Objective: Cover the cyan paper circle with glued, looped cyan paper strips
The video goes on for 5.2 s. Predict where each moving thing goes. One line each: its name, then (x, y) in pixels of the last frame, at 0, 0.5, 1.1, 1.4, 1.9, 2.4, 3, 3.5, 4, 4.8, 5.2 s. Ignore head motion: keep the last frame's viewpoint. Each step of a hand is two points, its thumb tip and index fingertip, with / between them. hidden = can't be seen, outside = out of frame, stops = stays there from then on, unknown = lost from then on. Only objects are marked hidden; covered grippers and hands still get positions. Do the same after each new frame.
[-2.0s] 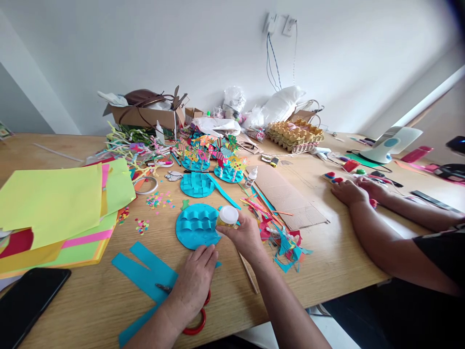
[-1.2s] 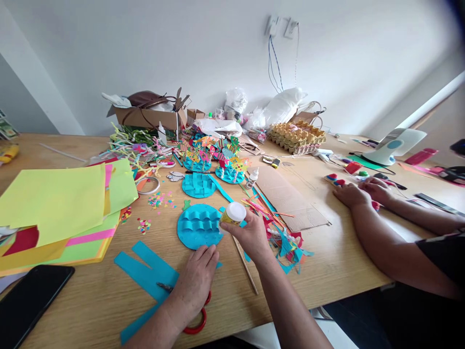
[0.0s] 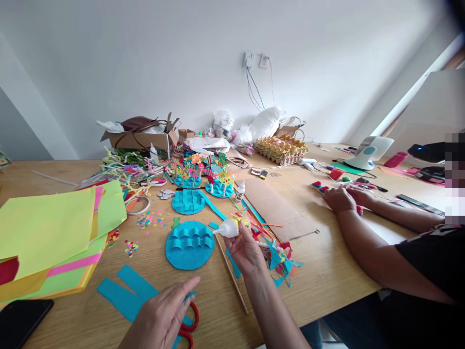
small glue bottle with yellow label: (230, 229) (212, 237) (214, 235) (232, 200) (228, 195) stops
cyan paper strip: (190, 296) (214, 269) (210, 268) (190, 266) (136, 284) (160, 275) (179, 259) (180, 258) (183, 253) stops
left hand: (185, 299)/(204, 279) (219, 270)/(221, 245) (213, 270)/(220, 249) (192, 267)/(208, 265) (145, 241)/(157, 243) (151, 238)/(167, 232) (161, 252)/(159, 243) (160, 259)/(161, 258) (165, 259)/(169, 259) (169, 257)/(172, 259) (170, 258)/(173, 259)
right hand: (239, 219)/(239, 221) (228, 231)/(229, 231) (216, 253)/(212, 240) (224, 212)/(226, 205) (229, 204)/(230, 201) (157, 319)/(166, 288) (198, 266)/(200, 264) (201, 254)/(197, 255) (202, 250)/(197, 250) (198, 250)/(195, 246) (198, 250)/(194, 245)

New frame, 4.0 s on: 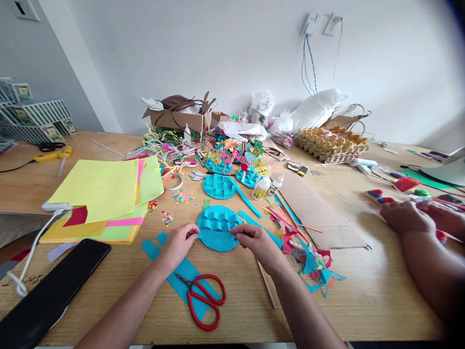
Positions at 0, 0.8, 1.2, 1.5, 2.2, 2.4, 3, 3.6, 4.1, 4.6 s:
cyan paper strip: (215, 235) (215, 234) (216, 234) (216, 235) (217, 235) (217, 235) (217, 235) (217, 234) (229, 229) (234, 232)
left hand: (197, 235)/(201, 236) (201, 235)/(203, 237) (201, 236)/(205, 238) (201, 235)/(205, 238) (196, 237)/(204, 235) (196, 242)/(208, 237) (198, 240)/(205, 234) (204, 240)/(212, 225) (217, 231)/(230, 222) (219, 231)/(232, 230)
right hand: (235, 236)/(229, 235) (230, 235)/(226, 231) (230, 235)/(226, 230) (231, 235)/(225, 230) (232, 237)/(226, 230) (233, 237)/(227, 231) (231, 236)/(225, 230) (227, 236)/(224, 231) (236, 236)/(233, 226) (254, 243)/(254, 244)

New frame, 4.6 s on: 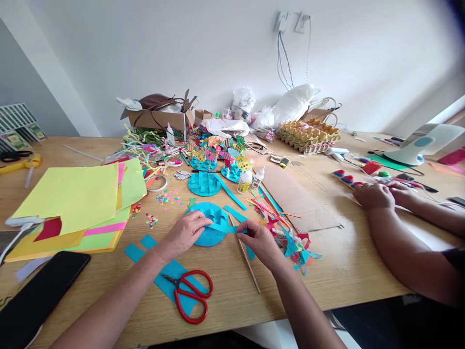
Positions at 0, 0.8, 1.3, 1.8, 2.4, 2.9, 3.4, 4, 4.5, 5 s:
wooden skewer: (245, 255) (245, 255) (245, 255) (245, 255) (245, 255) (245, 255) (245, 255) (245, 255) (245, 255) (240, 240)
right hand: (237, 234)/(238, 235) (235, 238)/(227, 235) (232, 237)/(225, 234) (233, 238)/(227, 233) (232, 238)/(225, 234) (232, 238)/(225, 234) (231, 238)/(223, 235) (229, 239)/(220, 237) (229, 242)/(220, 239) (245, 249)/(244, 250)

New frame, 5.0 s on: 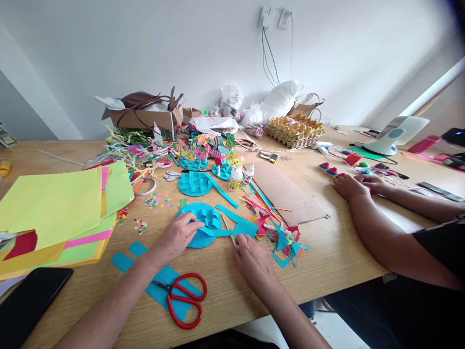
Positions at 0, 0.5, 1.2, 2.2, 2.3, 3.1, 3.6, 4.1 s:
cyan paper strip: (209, 231) (206, 229) (199, 227) (203, 230) stops
wooden skewer: (232, 238) (237, 244) (225, 254) (206, 260) stops
left hand: (195, 228)/(206, 227) (188, 231)/(198, 220) (179, 240)/(184, 236) (186, 238)/(190, 229) stops
right hand: (238, 246)/(237, 247) (245, 251)/(240, 250) (233, 264)/(223, 251) (213, 265)/(201, 253) (213, 265)/(201, 253) (213, 268)/(202, 255) (212, 269)/(200, 255) (209, 270)/(198, 257)

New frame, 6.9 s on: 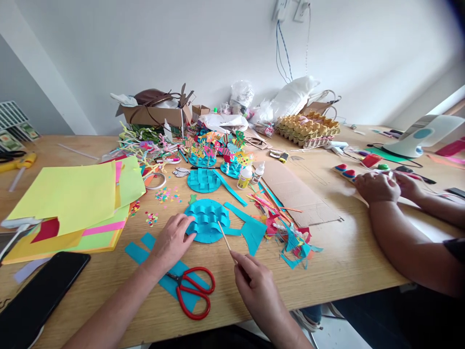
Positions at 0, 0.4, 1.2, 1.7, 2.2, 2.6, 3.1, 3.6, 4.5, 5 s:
wooden skewer: (233, 258) (242, 261) (240, 256) (247, 261) (237, 256) (240, 252) (247, 262) (235, 254) stops
left hand: (193, 232)/(198, 221) (209, 230)/(217, 224) (207, 230)/(216, 226) (207, 229)/(217, 228) (207, 229)/(217, 226) (207, 229)/(217, 226) (208, 229)/(219, 227) (209, 228)/(221, 227) (197, 244)/(213, 243) (196, 253)/(212, 245)
right hand: (239, 266)/(227, 254) (240, 268)/(228, 256) (236, 267)/(226, 255) (247, 274)/(235, 261) (237, 269)/(227, 257) (242, 267)/(234, 254) (258, 284)/(243, 272) (247, 273)/(234, 265) (237, 236)/(228, 237) (226, 240)/(223, 237)

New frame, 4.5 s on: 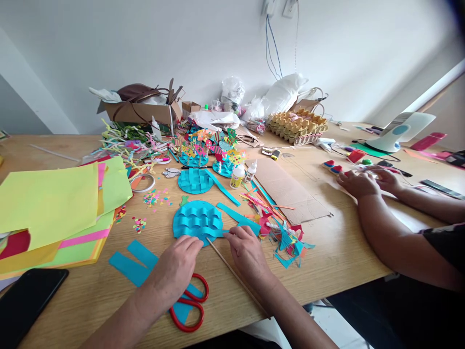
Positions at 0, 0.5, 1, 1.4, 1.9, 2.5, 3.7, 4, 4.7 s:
wooden skewer: (235, 272) (235, 272) (235, 272) (231, 277) (231, 278) (213, 280) stops
left hand: (188, 250)/(205, 247) (187, 259)/(204, 249) (187, 259)/(206, 250) (190, 243)/(200, 241) (194, 235)/(199, 231) (197, 234)/(205, 229) (198, 232)/(204, 229) (198, 232)/(205, 228) (198, 232)/(205, 233)
right hand: (230, 238)/(221, 239) (219, 243)/(216, 240) (217, 243)/(213, 238) (243, 280)/(240, 280) (241, 280)/(233, 276) (223, 282)/(214, 263) (225, 287)/(214, 267) (228, 295)/(216, 277) (227, 288)/(216, 270)

